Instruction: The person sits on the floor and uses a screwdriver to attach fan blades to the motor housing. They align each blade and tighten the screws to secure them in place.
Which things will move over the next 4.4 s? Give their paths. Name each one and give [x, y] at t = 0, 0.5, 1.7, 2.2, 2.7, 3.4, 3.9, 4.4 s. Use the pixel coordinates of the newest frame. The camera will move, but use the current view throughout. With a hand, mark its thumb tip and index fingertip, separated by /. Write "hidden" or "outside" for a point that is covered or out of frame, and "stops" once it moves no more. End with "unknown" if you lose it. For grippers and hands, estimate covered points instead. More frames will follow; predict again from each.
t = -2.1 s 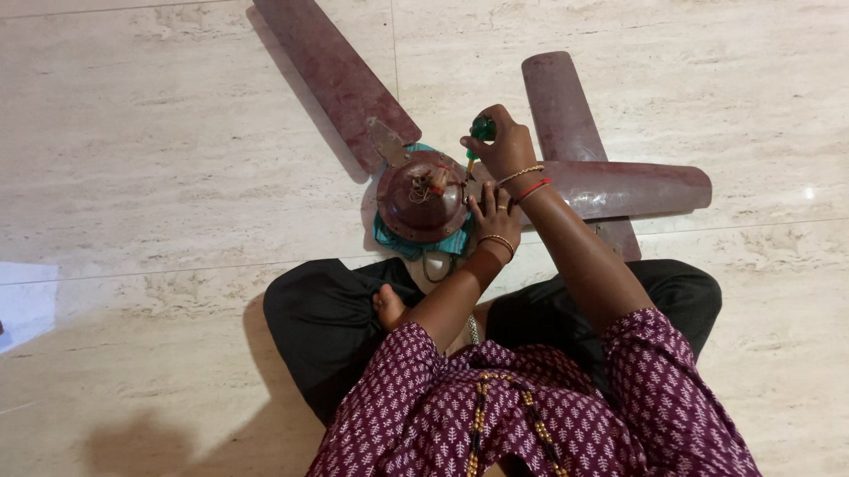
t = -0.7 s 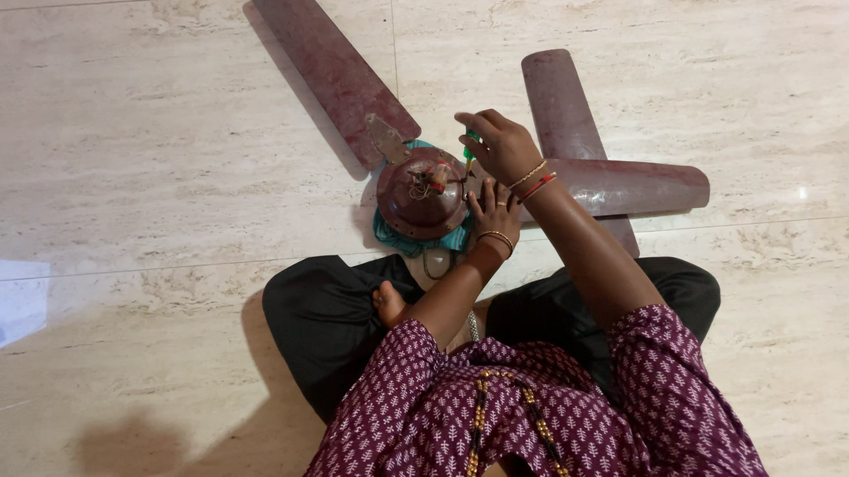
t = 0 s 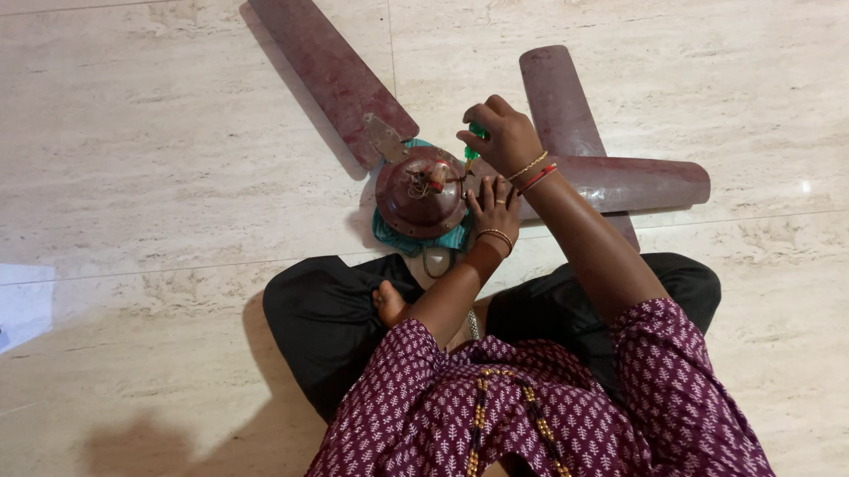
left hand: [513, 207]/[516, 184] [520, 223]/[515, 191] [452, 318]/[442, 307] [463, 298]/[439, 295] [484, 161]/[466, 145] [488, 148]/[477, 134] stops
right hand: [461, 135]/[471, 121] [472, 138]/[468, 124] [461, 133]/[468, 121] [475, 128]/[495, 121] [464, 128]/[495, 129] [474, 137]/[486, 126] [475, 142]/[481, 130] [478, 141]/[469, 127]

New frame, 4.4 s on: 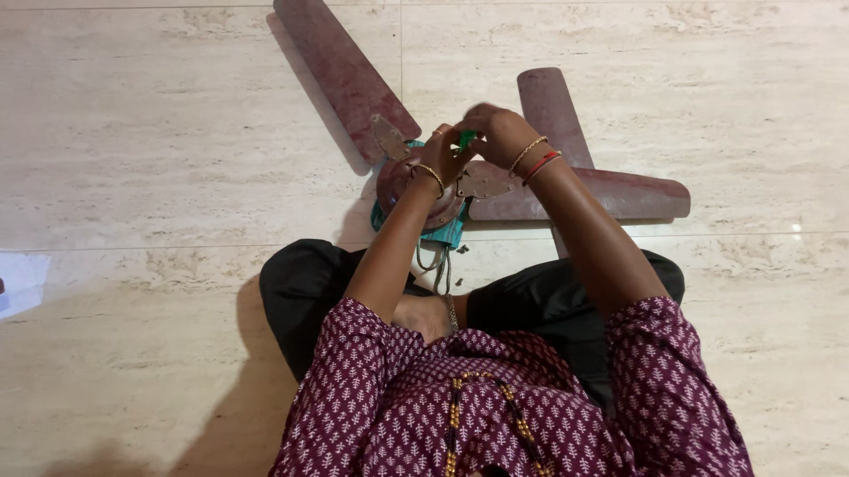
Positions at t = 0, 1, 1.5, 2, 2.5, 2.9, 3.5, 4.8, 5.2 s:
left hand: [475, 148]/[470, 135] [475, 151]/[469, 140] [446, 158]/[437, 138] [433, 196]/[417, 148] [432, 199]/[414, 152] stops
right hand: [467, 142]/[459, 127] [465, 142]/[461, 126] [470, 136]/[479, 135] [458, 127]/[464, 111] [477, 129]/[473, 110] [464, 126]/[478, 116] [451, 117]/[466, 113] [447, 135]/[459, 121] [458, 145]/[460, 131]

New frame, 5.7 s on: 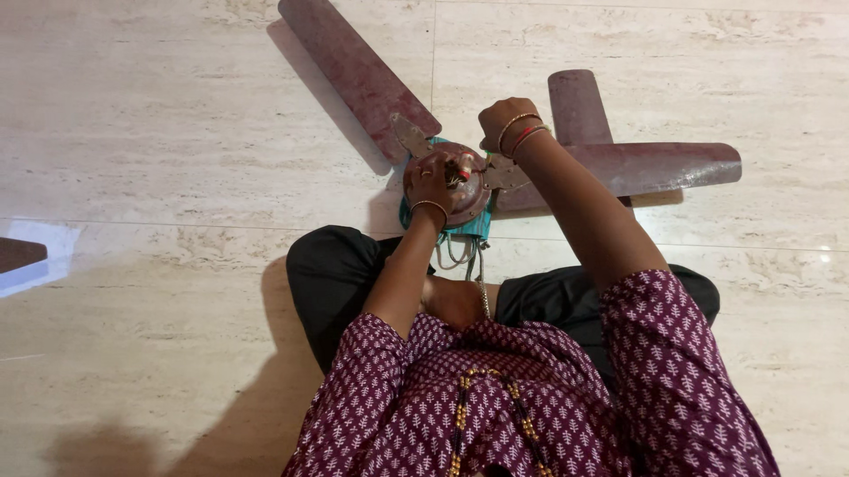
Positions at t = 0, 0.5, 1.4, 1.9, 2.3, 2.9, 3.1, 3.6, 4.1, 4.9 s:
green-handled screwdriver: [491, 148] [492, 156] [491, 156] [488, 161] [521, 159] [598, 217] [589, 216] [573, 219] stops
left hand: [462, 198]/[444, 154] [461, 198]/[448, 155] [459, 191]/[448, 153] [456, 191]/[446, 155] [457, 198]/[437, 148] [485, 244]/[484, 223] [484, 248]/[484, 215] [488, 256]/[487, 205] [472, 250]/[486, 206] [467, 242]/[480, 205]
right hand: [486, 148]/[498, 136] [488, 144]/[494, 136] [495, 136]/[501, 134] [490, 142]/[494, 139] [523, 147]/[538, 145] [664, 191]/[645, 201] [646, 189]/[629, 202] [619, 188]/[605, 204] stops

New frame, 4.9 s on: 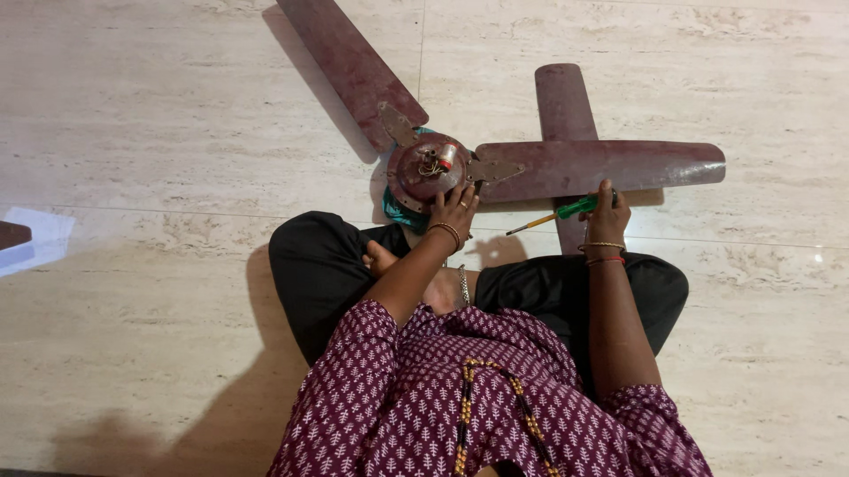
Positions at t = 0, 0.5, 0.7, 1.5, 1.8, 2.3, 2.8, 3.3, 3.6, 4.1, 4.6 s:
green-handled screwdriver: [562, 212] [563, 213] [563, 214] [529, 189] [524, 212] [521, 214] [520, 216] [521, 215] [525, 213] [516, 193] [564, 191]
left hand: [460, 233]/[475, 195] [463, 217]/[477, 196] [462, 218]/[477, 196] [464, 218]/[470, 190] [464, 215]/[461, 187] [460, 210]/[468, 188] [459, 211]/[470, 190] [458, 210]/[469, 189] [456, 212]/[467, 198] [478, 269]/[481, 257] [477, 264]/[479, 252]
right hand: [606, 180]/[593, 195] [607, 181]/[594, 195] [607, 181]/[593, 196] [511, 191]/[526, 178] [475, 206]/[490, 168] [474, 203]/[486, 173] [472, 203]/[486, 174] [474, 205]/[485, 174] [476, 203]/[489, 173] [494, 196]/[508, 191] [538, 184]/[548, 180]

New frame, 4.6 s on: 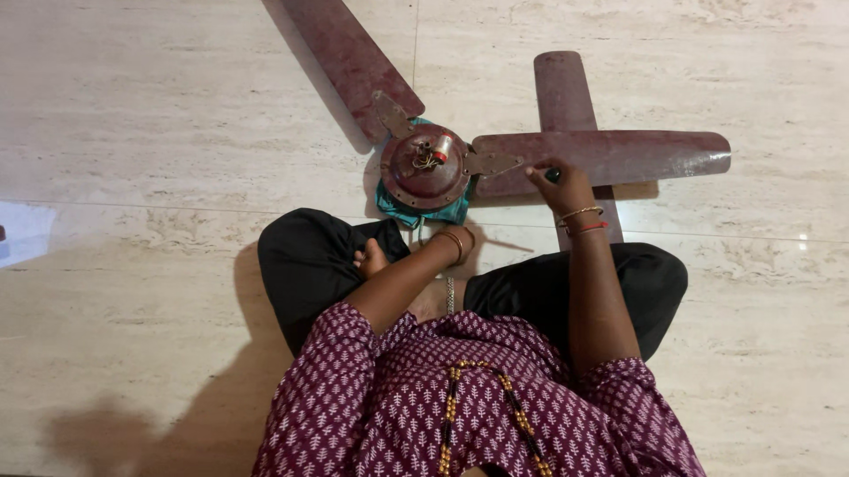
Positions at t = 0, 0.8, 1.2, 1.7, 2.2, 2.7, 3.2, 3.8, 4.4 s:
green-handled screwdriver: [553, 179] [572, 176] [572, 178] [572, 181] [555, 172] [523, 156] [503, 149] [499, 145] [483, 135]
left hand: [466, 253]/[468, 241] [462, 164]/[464, 162] [464, 169]/[465, 167] [466, 171]/[465, 169] [466, 170]/[468, 163] [465, 168]/[472, 155] [469, 172]/[470, 159] [468, 172]/[466, 167] [473, 174]/[466, 170]
right hand: [527, 172]/[538, 168] [545, 165]/[549, 160] [547, 164]/[550, 158] [549, 164]/[553, 165] [563, 159]/[566, 163] [529, 161]/[535, 145] [507, 151]/[514, 138] [499, 140]/[506, 130] [481, 133]/[489, 96]

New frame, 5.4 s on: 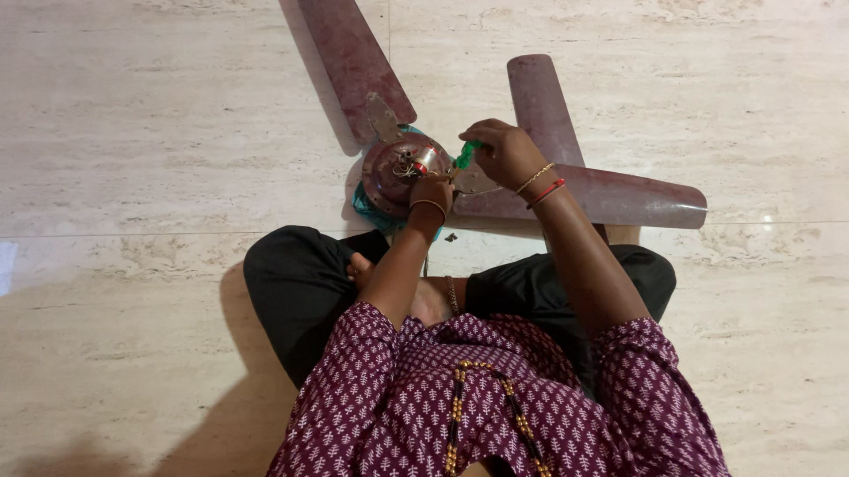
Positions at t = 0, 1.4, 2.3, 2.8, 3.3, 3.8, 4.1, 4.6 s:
green-handled screwdriver: [464, 158] [545, 161] [527, 171] [523, 171] [499, 186] [495, 179] [496, 177] [495, 170]
right hand: [474, 149]/[462, 133] [614, 167]/[607, 158] [592, 170]/[588, 164] [585, 169]/[582, 163] [537, 184]/[541, 171] [527, 176]/[533, 163] [526, 173]/[533, 161] [521, 162]/[529, 151]

